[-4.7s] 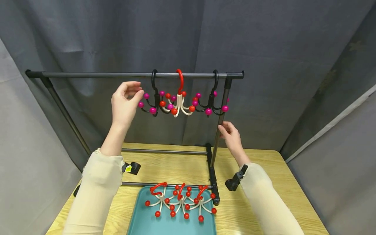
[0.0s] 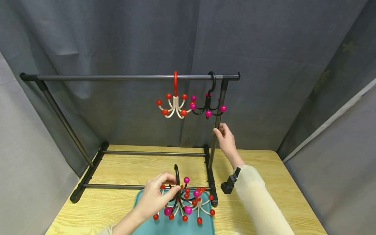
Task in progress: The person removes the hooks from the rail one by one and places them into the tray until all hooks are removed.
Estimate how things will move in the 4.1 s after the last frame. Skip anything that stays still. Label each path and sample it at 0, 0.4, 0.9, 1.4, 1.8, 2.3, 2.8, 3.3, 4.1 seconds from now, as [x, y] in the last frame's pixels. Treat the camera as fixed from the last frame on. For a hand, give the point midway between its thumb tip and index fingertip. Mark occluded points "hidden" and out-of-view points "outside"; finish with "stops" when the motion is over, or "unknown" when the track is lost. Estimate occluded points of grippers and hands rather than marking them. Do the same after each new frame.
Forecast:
black multi-prong hook with pink balls: [178, 195] [186, 212] [187, 222] stops
left hand: [186, 184] [194, 204] [194, 217] [193, 218] [194, 222] [189, 210] [181, 168] [181, 134] [179, 95]

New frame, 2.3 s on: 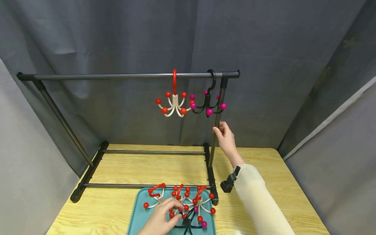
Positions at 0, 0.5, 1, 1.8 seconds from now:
left hand: [189, 209] [181, 167] [180, 133] [178, 94]

